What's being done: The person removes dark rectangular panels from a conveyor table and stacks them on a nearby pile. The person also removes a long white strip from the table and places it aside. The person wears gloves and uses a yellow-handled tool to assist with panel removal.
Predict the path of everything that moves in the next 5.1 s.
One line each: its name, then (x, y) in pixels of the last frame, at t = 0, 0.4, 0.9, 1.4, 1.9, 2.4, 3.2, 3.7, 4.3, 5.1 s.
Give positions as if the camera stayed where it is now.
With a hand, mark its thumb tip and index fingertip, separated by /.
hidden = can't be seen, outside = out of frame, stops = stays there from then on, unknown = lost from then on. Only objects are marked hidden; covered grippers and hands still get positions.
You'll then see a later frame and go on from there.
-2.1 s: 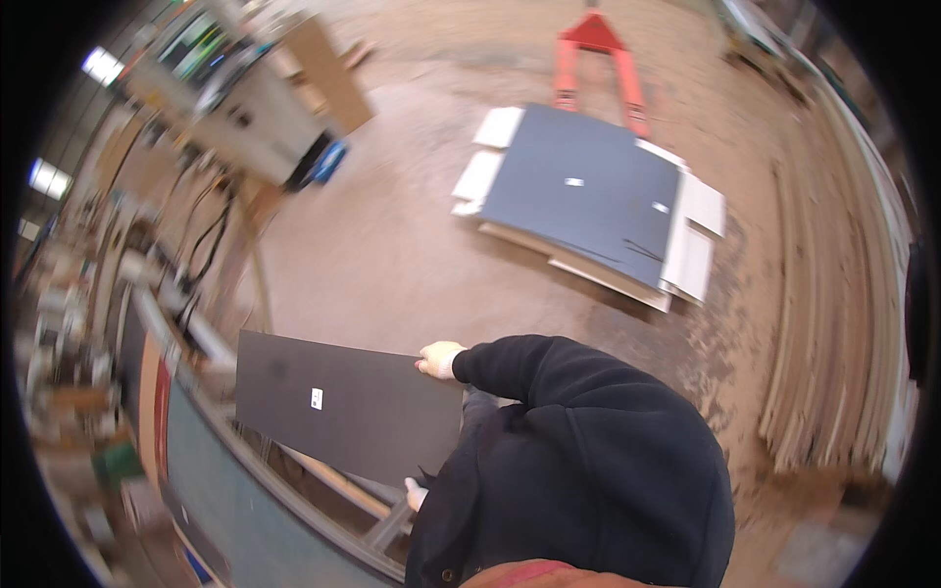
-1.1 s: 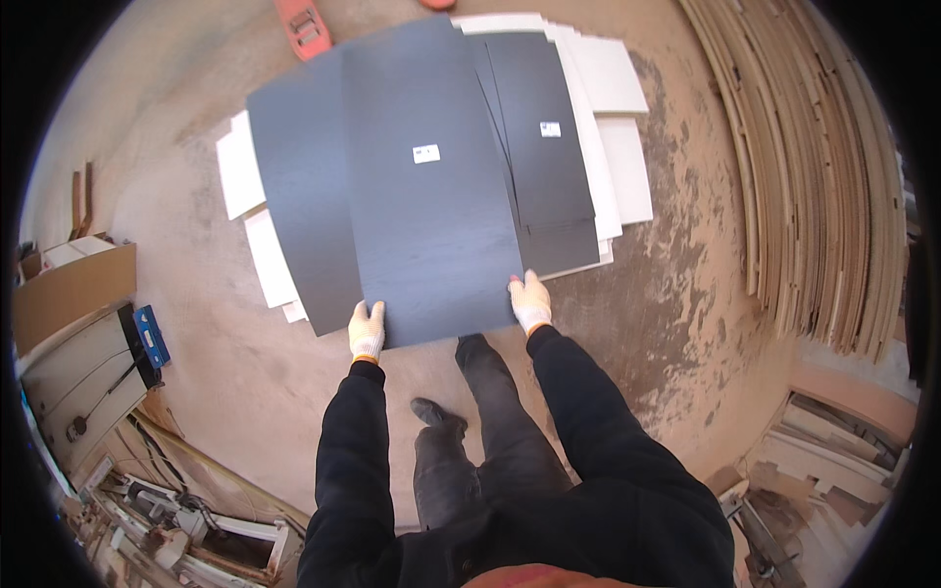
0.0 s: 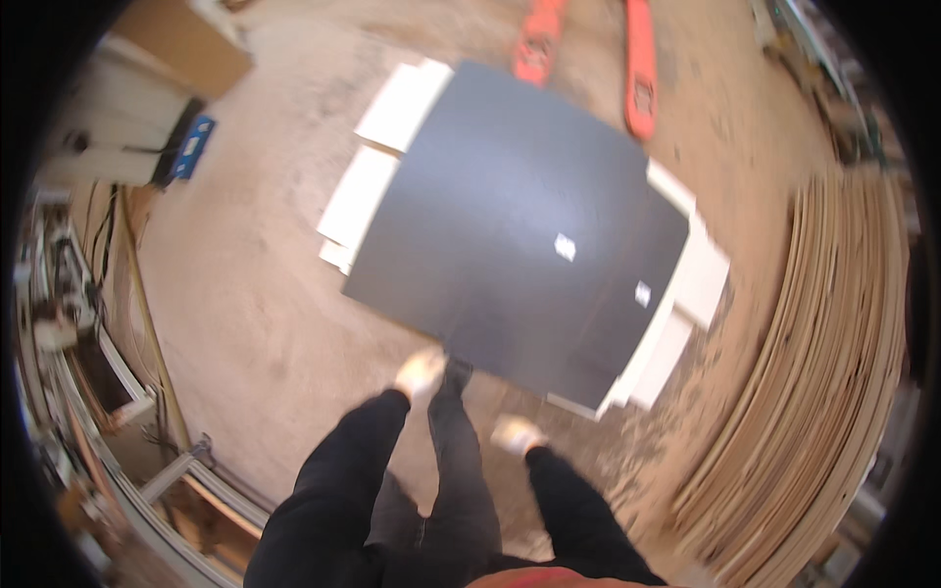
large dark panel with white label: hidden hidden hidden (164, 566) (164, 566) (164, 566) (158, 560) (157, 555) (172, 558) (159, 471)
left hand: (443, 367)/(437, 358) (351, 507)/(352, 505) (341, 566)/(344, 562) outside outside outside (182, 575)/(187, 582) (190, 570)/(196, 578) (217, 583)/(226, 576) (207, 509)/(223, 514)
right hand: (498, 437)/(502, 435) (472, 497)/(479, 471) (356, 510)/(362, 499) (249, 514)/(253, 511) (217, 568)/(218, 566) (192, 554)/(188, 553) (161, 539)/(152, 536) (165, 536)/(156, 531) (168, 539)/(170, 529) (208, 513)/(219, 499)

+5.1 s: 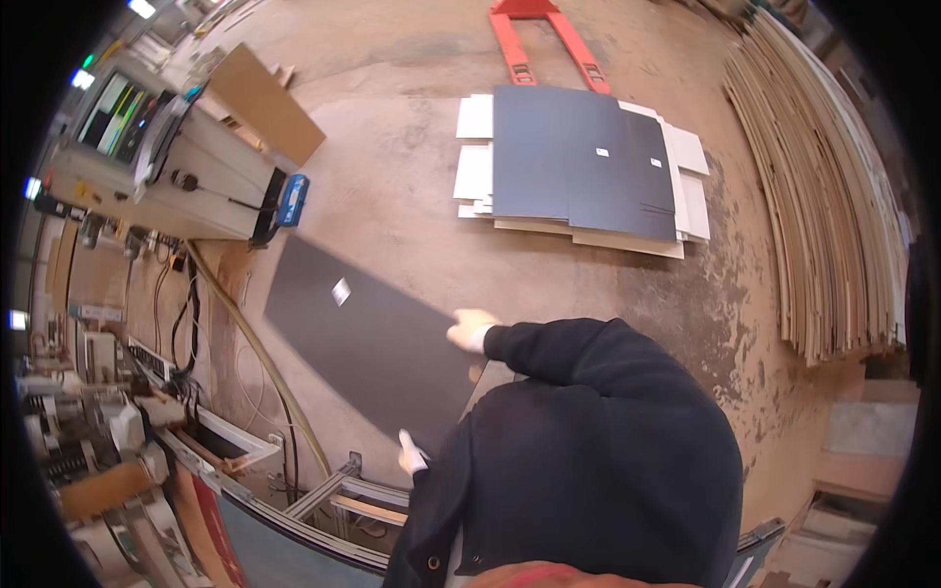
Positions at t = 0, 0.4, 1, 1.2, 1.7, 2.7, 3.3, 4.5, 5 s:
large dark panel with white label: (370, 345) (479, 227) (519, 175) (520, 189) (510, 183) stops
left hand: (404, 433)/(419, 445) (434, 287)/(431, 303) (465, 218)/(448, 223) (478, 202)/(461, 207) (488, 216)/(479, 220) (728, 334)/(721, 330) (755, 452)/(752, 447) outside outside
right hand: (452, 332)/(457, 328) (543, 252)/(549, 258) (550, 241)/(562, 248) (533, 302)/(538, 310) (528, 303)/(526, 311) (667, 432)/(659, 430) (699, 530)/(696, 526) outside outside

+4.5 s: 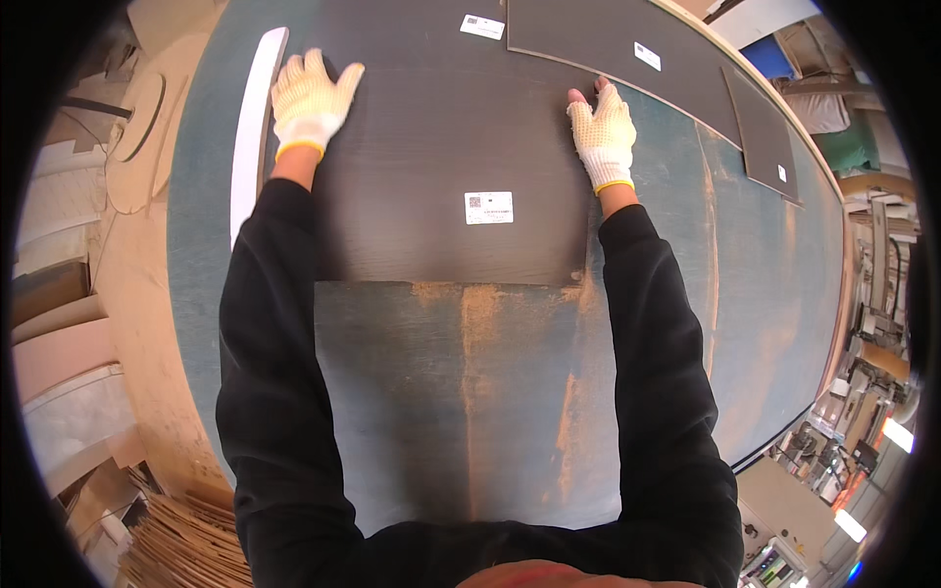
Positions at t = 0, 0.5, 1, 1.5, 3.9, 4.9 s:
small dark panel with white label: (448, 188) (474, 337) (491, 500) (514, 488) outside outside
small dark panel with white label: (426, 37) (454, 151) (499, 407) (449, 423) (528, 580) (499, 570)
left hand: (358, 75)/(320, 59) (370, 196)/(320, 180) (350, 409)/(339, 395) (370, 471)/(366, 455) outside (457, 580)/(453, 577)
right hand: (575, 99)/(605, 85) (593, 244)/(613, 215) (631, 425)/(642, 409) (553, 467)/(573, 455) outside outside/(437, 586)

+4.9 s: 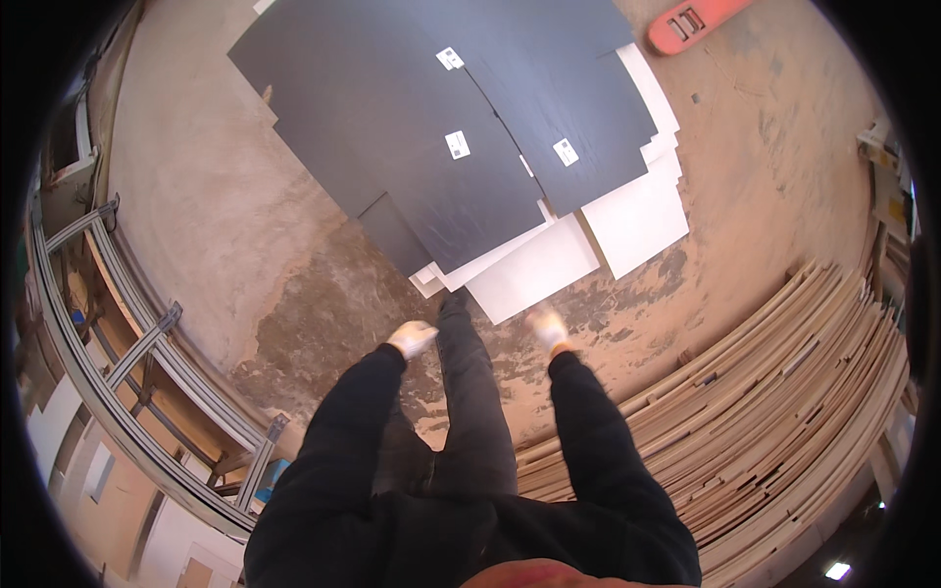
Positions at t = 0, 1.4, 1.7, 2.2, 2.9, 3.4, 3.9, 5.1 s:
long dark panel with white label: (164, 489) (164, 489) (164, 489) (164, 489) (157, 481) (159, 475) (157, 472) (141, 482)
medium dark panel with white label: (122, 452) (122, 452) (122, 452) (122, 452) (122, 452) (117, 455) (124, 442) (104, 468)
left hand: (437, 332)/(434, 339) (276, 482)/(281, 481) (249, 531)/(240, 519) (203, 502)/(208, 494) (182, 488)/(194, 494) (191, 495)/(200, 493) (188, 491)/(191, 500) (162, 494)/(166, 489)
right hand: (527, 317)/(528, 316) (277, 366)/(285, 355) (181, 393)/(187, 385) (152, 440)/(157, 436) (132, 440)/(134, 440) (130, 446)/(130, 443) (118, 426)/(120, 420) (120, 445)/(124, 441)

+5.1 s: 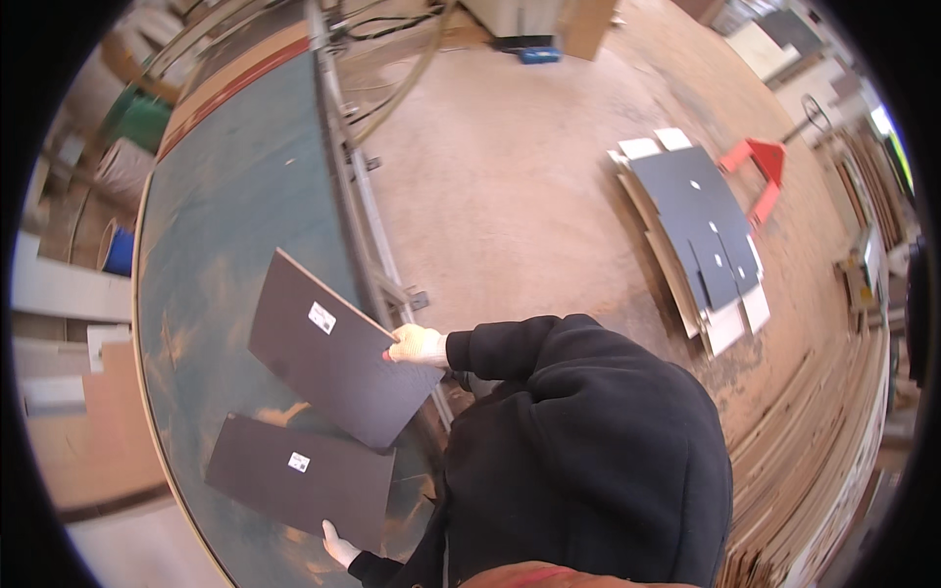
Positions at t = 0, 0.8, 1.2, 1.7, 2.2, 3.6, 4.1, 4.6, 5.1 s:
long dark panel with white label: (301, 473) (522, 234) (634, 121) (711, 132) (696, 166) stops
medium dark panel with white label: (338, 350) (699, 262) (738, 242) (751, 183) (737, 194) (744, 207) stops
left hand: (325, 519)/(328, 514) (476, 299)/(468, 296) (593, 132)/(587, 136) (681, 131)/(678, 135) (658, 156)/(649, 146) (483, 194)/(483, 199) (607, 454)/(607, 459) outside outside
right hand: (387, 356)/(395, 357) (692, 279)/(682, 282) (725, 271)/(717, 275) (746, 215)/(743, 222) (727, 241)/(733, 248) (648, 218)/(644, 219) (627, 267)/(617, 266) (585, 326)/(582, 317) (573, 367)/(568, 356)

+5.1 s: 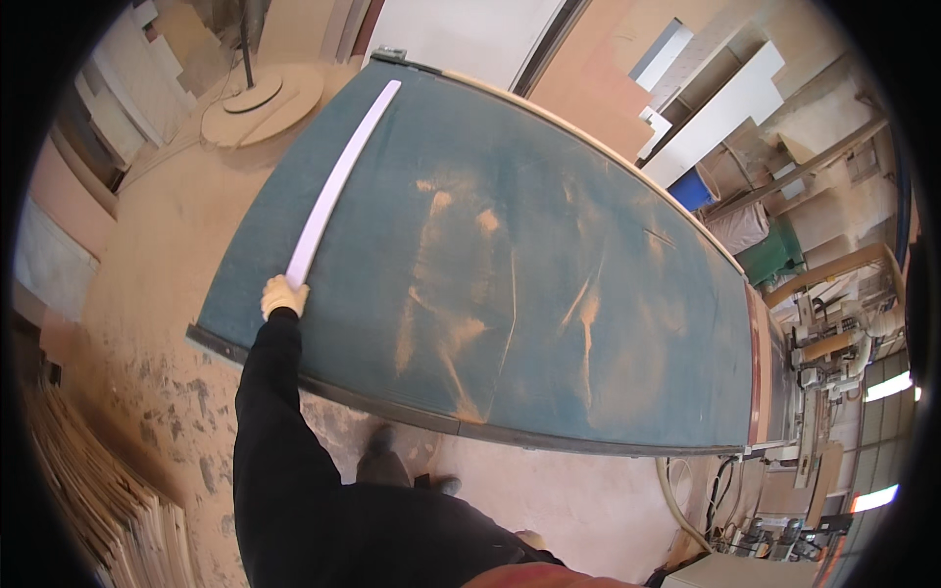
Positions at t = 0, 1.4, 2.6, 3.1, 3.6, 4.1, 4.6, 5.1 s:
long white strip: (335, 179) (580, 278) (614, 414) (614, 414) hidden hidden hidden hidden
long thin dark offcut strip: hidden (665, 305) (648, 321) (483, 482) outside hidden hidden hidden
short thin offcut strip: (656, 235) (656, 235) (648, 329) (616, 279) (395, 382) hidden hidden hidden
left hand: (304, 288)/(283, 280) (445, 402)/(435, 378) (419, 403)/(403, 379) (301, 504)/(293, 489) (175, 552)/(171, 548) unknown
right hand: (505, 544)/(509, 541) (550, 405)/(536, 398) (642, 327)/(636, 325) (612, 302)/(610, 306) (432, 441)/(413, 426) (217, 501)/(201, 488) (102, 524)/(94, 514) unknown

